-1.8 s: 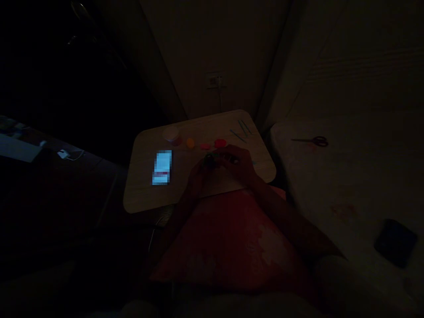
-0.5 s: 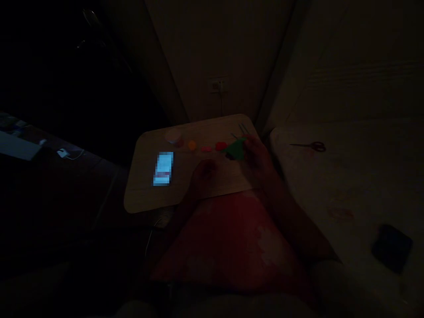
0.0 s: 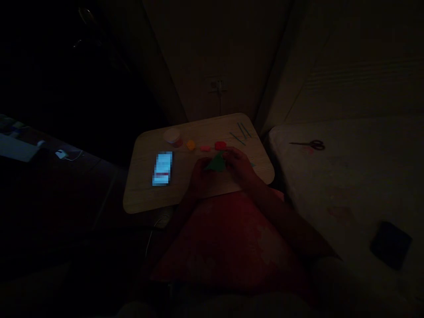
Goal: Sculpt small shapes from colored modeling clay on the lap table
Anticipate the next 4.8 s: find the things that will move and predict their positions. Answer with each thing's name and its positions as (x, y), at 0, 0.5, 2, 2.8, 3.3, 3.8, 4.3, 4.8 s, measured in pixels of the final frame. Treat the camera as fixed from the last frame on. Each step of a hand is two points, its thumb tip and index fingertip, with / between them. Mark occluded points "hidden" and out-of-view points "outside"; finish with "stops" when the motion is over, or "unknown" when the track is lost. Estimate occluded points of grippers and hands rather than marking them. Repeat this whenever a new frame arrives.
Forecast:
green clay figure with dark end: (217, 163) (209, 170) (205, 166) (198, 160) (194, 158) (199, 164) (199, 163) (197, 158)
left hand: (216, 171)/(210, 160) (204, 172)/(204, 162) (191, 165)/(191, 158) (196, 163)/(191, 157) (190, 160)/(185, 154) (193, 159)/(191, 160) (192, 162)/(191, 157) (191, 161)/(189, 155)
right hand: (222, 155)/(221, 151) (216, 158)/(213, 161) (221, 161)/(215, 156) (201, 161)/(204, 153) (201, 152)/(202, 162) (207, 153)/(210, 158) (210, 155)/(210, 153) (214, 153)/(211, 152)

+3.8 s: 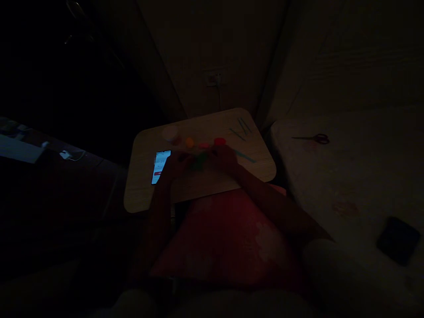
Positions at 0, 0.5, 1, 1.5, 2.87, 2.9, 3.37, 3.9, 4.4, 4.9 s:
green clay figure with dark end: (198, 162) (199, 161) (196, 156) (193, 155) stops
pink clay piece: (205, 145) (205, 145) (205, 145) (205, 145) (220, 170) (220, 170) (223, 163) (221, 166) (220, 166) (223, 165)
left hand: (192, 157)/(191, 157) (191, 160)/(190, 155) (190, 159)/(188, 153) (186, 160)/(186, 155) (221, 168)/(218, 177) (221, 168)/(217, 178) (210, 162)/(216, 174) (217, 166)/(220, 172) (216, 164)/(219, 173) (222, 168)/(218, 173)
right hand: (206, 150)/(210, 156) (209, 152)/(209, 151) (213, 150)/(211, 149) (214, 148)/(213, 141) (220, 168)/(223, 177) (220, 169)/(222, 178) (227, 158)/(229, 170) (219, 170)/(220, 166) (221, 167)/(226, 168) (225, 161)/(224, 163)

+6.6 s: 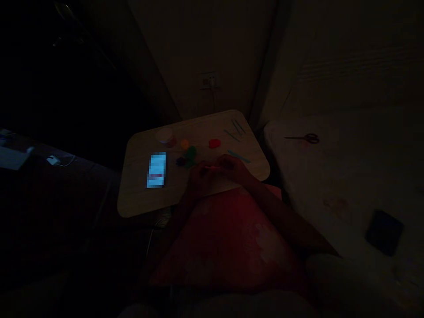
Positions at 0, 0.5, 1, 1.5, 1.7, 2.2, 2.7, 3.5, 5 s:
pink clay piece: (213, 167) (212, 170) (213, 168) (215, 166) (216, 167) (215, 168) (213, 163) (198, 141) (167, 126)
left hand: (216, 169)/(214, 169) (213, 169)/(213, 175) (211, 166)/(213, 170) (209, 163)/(209, 172) (209, 165)/(207, 173) (211, 166)/(205, 174) (212, 164)/(207, 168) (215, 170)/(214, 170) (218, 171)/(218, 174)
right hand: (215, 170)/(217, 166) (214, 172)/(216, 172) (217, 166)/(218, 168) (219, 163)/(218, 163) (219, 163)/(218, 164) (218, 164)/(218, 165) (219, 164)/(219, 163) (206, 139)/(208, 141) (169, 119)/(171, 120)

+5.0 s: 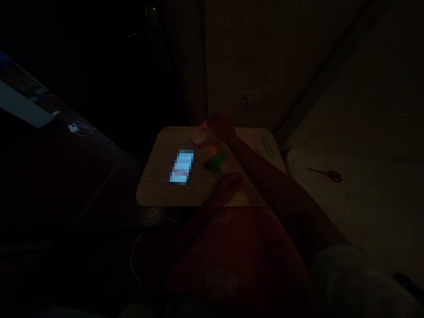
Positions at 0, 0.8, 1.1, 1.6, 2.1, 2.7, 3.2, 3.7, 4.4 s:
pink clay piece: (203, 126) (235, 171) (237, 174) (240, 180) (238, 177) stops
left hand: (243, 183)/(241, 186) (236, 171)/(232, 172) (240, 174)/(234, 176) (241, 176)/(234, 179) (242, 177)/(233, 175) (241, 176)/(236, 176) (243, 179)/(237, 180) (243, 178)/(235, 177) (243, 177)/(237, 176)
right hand: (208, 121)/(208, 123) (238, 180)/(238, 179) (240, 178)/(240, 173) (241, 178)/(239, 176) (244, 177)/(238, 173) (239, 179)/(242, 179) (240, 180)/(243, 184) (242, 179)/(241, 174) (240, 176)/(239, 175)

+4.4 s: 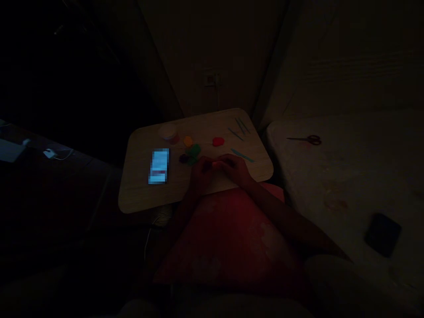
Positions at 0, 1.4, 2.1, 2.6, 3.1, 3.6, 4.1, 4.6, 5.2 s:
left hand: (219, 164)/(215, 164) (215, 162)/(214, 167) (211, 160)/(216, 165) (217, 162)/(216, 161) (221, 166)/(217, 167) (210, 157)/(209, 160) (216, 164)/(213, 166) (213, 165)/(207, 162) (218, 164)/(211, 162)
right hand: (216, 163)/(217, 162) (217, 164)/(221, 164) (214, 165)/(214, 160) (217, 164)/(215, 161) (218, 164)/(217, 166) (231, 152)/(222, 155) (215, 161)/(211, 168) (212, 168)/(210, 163) (214, 165)/(212, 162)

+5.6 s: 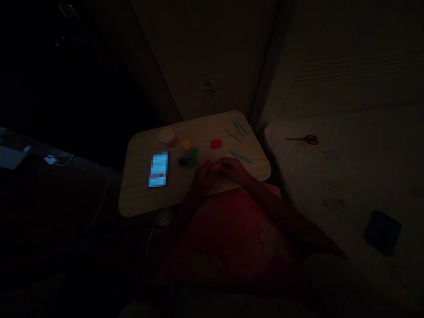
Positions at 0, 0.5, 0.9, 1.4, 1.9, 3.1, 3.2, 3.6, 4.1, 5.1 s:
left hand: (219, 167)/(216, 173) (213, 165)/(214, 175) (213, 165)/(216, 171) (215, 166)/(216, 171) (220, 167)/(218, 172) (216, 165)/(218, 170) (216, 166)/(217, 171) (215, 167)/(216, 172) (210, 162)/(216, 166) (218, 169)/(220, 173)
right hand: (215, 168)/(215, 170) (215, 167)/(216, 172) (218, 163)/(221, 164) (219, 163)/(219, 164) (217, 165)/(219, 166) (213, 167)/(213, 168) (213, 168)/(213, 168) (214, 170)/(216, 173) (218, 163)/(219, 162) (217, 165)/(222, 170)

